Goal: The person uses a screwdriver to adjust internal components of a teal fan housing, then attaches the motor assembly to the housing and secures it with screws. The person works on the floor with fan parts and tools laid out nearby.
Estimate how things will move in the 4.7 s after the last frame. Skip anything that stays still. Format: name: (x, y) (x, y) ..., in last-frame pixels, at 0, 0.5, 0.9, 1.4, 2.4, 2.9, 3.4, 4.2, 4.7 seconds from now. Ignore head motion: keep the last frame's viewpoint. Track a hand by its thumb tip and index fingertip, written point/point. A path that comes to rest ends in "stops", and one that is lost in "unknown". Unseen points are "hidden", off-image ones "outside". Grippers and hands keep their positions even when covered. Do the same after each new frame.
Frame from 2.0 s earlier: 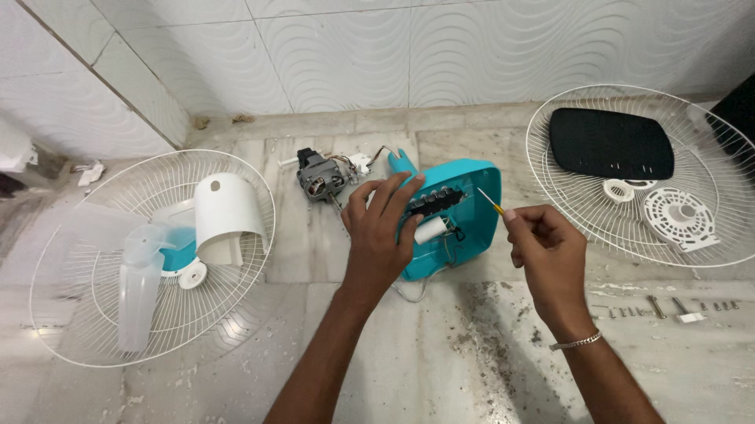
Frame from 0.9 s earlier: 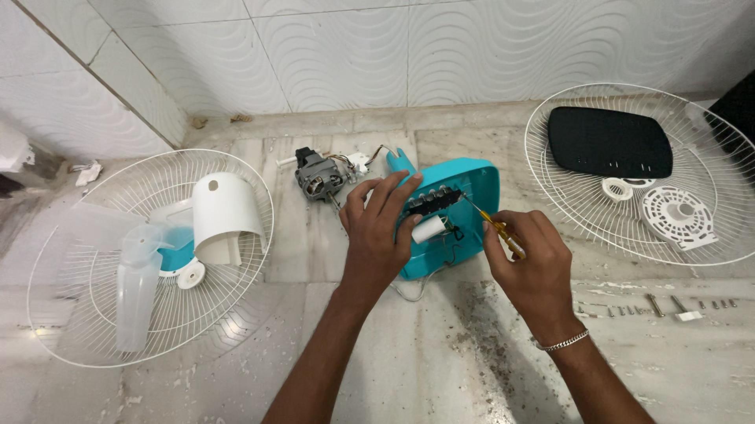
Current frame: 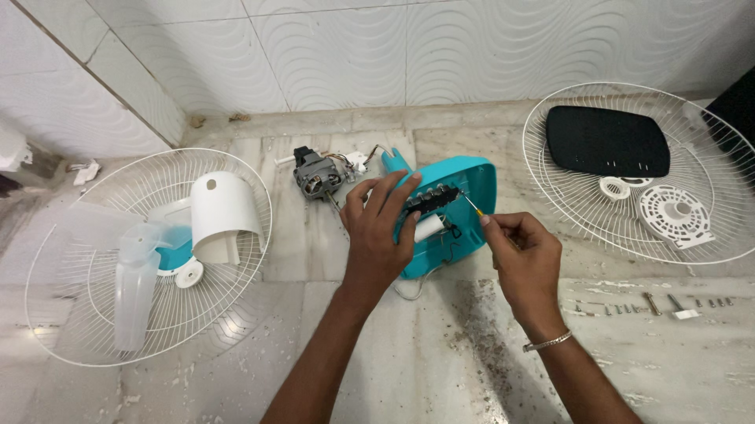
right hand: (485, 222)/(486, 227) (503, 215)/(500, 228) (489, 225)/(497, 216) (486, 228)/(494, 217) (489, 219)/(484, 230) (499, 221)/(489, 230) (484, 225)/(493, 216) (489, 224)/(496, 218) (486, 222)/(486, 230)

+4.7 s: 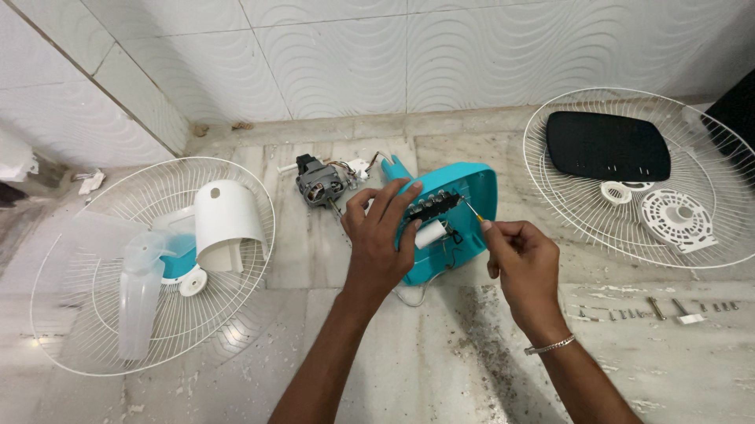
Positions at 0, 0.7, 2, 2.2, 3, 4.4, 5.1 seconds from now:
yellow-handled screwdriver: (490, 227) (486, 230) (559, 263) (550, 299) (535, 322) stops
right hand: (486, 226)/(486, 234) (492, 222)/(485, 235) (564, 262)/(557, 268) (542, 302)/(556, 298) (560, 311)/(577, 305) (575, 306)/(586, 307) (451, 239)/(447, 227)

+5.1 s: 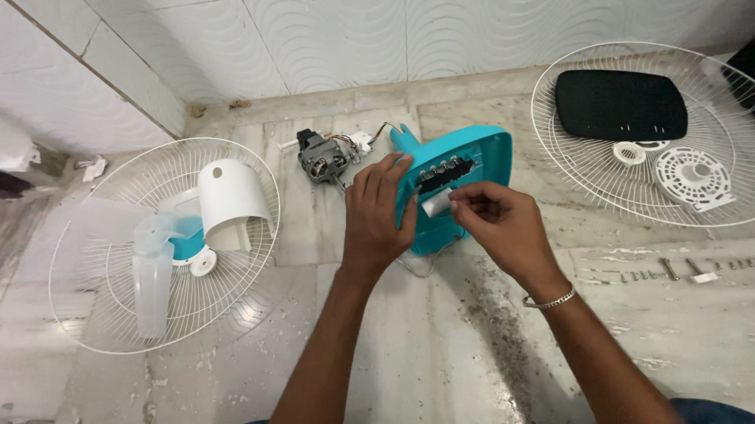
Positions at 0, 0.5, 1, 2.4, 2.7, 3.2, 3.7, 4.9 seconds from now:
yellow-handled screwdriver: (542, 287) (542, 287) (542, 287) (542, 287) (542, 287) (542, 287) (539, 288) (466, 223)
small metal screw: (451, 198) (421, 194) (419, 192) (425, 190) hidden hidden hidden hidden
right hand: (454, 206)/(450, 195) (429, 201)/(430, 193) (425, 199)/(426, 190) (431, 190)/(435, 200) (447, 192)/(451, 197) (554, 170)/(561, 166) (537, 291)/(558, 271) (457, 231)/(464, 212)

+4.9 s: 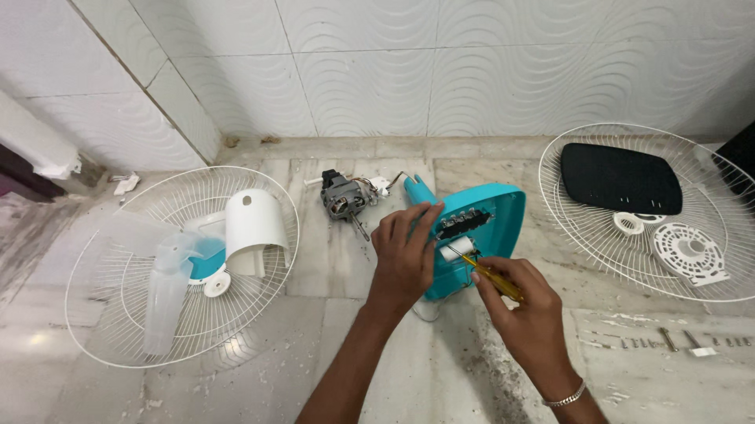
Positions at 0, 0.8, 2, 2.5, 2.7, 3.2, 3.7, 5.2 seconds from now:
yellow-handled screwdriver: (486, 273) (480, 274) (468, 269) stops
right hand: (476, 280)/(483, 263) (472, 277)/(476, 263) (464, 284)/(470, 262) (462, 277)/(475, 270) (468, 267)/(468, 275) (474, 271)/(475, 267) (463, 278)/(473, 276) (464, 274)/(472, 269)

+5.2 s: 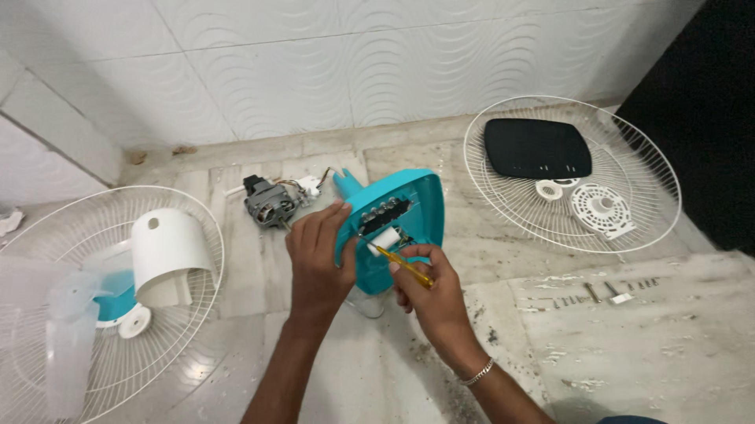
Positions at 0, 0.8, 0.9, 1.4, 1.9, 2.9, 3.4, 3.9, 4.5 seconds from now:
left hand: (352, 241)/(348, 206) (354, 240)/(348, 207) (352, 240)/(346, 207) (351, 244)/(345, 208) (351, 244)/(345, 209) (351, 244)/(346, 210) (353, 251)/(355, 208) (334, 268)/(351, 207) (338, 252)/(349, 208)
right hand: (393, 267)/(401, 261) (389, 270)/(405, 268) (394, 263)/(407, 269) (406, 259)/(410, 257) (394, 269)/(404, 246) (392, 271)/(404, 260) (397, 276)/(401, 256) (405, 257)/(403, 271) (398, 274)/(401, 258)

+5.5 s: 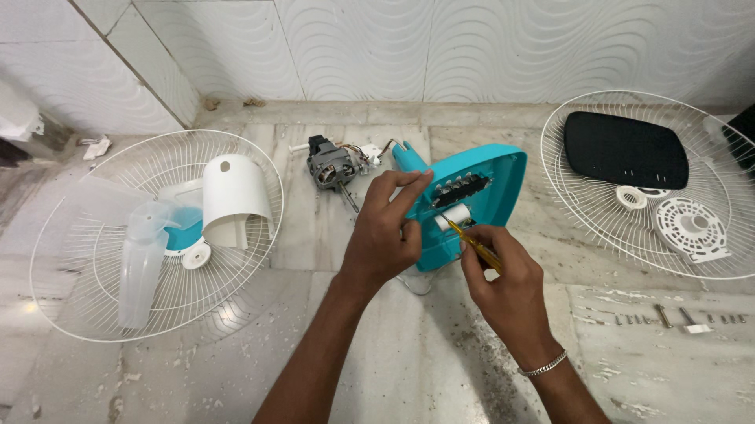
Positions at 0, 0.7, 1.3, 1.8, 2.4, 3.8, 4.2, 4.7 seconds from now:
right hand: (463, 247)/(470, 233) (471, 238)/(463, 247) (467, 248)/(473, 230) (466, 249)/(467, 231) (467, 249)/(466, 231) (466, 246)/(473, 230) (463, 245)/(468, 228) (461, 246)/(464, 229)

